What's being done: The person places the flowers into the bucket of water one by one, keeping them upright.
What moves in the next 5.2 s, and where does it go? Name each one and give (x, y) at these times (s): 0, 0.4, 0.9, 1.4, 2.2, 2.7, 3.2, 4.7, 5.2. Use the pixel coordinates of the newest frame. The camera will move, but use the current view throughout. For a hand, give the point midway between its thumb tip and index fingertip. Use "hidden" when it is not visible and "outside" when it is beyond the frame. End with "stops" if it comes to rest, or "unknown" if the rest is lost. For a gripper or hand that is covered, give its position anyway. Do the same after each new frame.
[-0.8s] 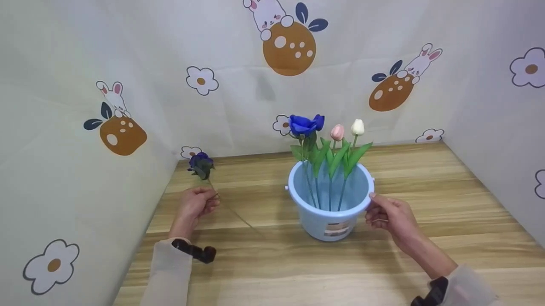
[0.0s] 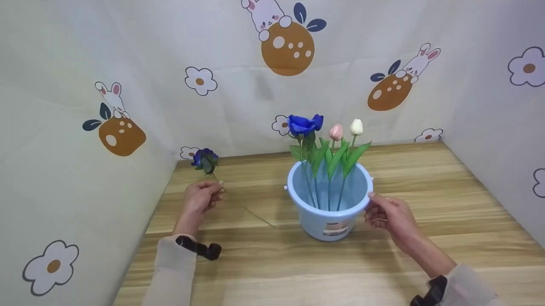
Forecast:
blue rose with long stem: (209, 168) (211, 166) (210, 164) (213, 158) (216, 151) (218, 147) (221, 143) (235, 131) (246, 131)
left hand: (219, 186) (221, 183) (221, 180) (224, 174) (231, 167) (233, 164) (235, 163) (251, 155) (260, 156)

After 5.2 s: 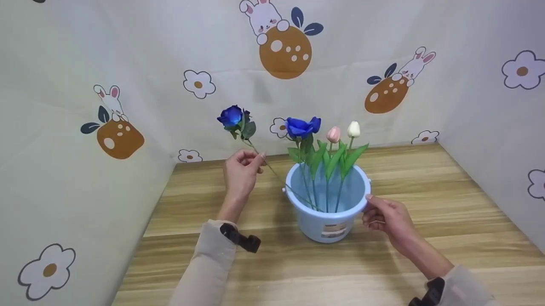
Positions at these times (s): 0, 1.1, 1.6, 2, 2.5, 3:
blue rose with long stem: (244, 133) (265, 141) (274, 145) (276, 146) (279, 148) (282, 151)
left hand: (259, 158) (276, 166) (284, 170) (285, 172) (287, 175) (288, 178)

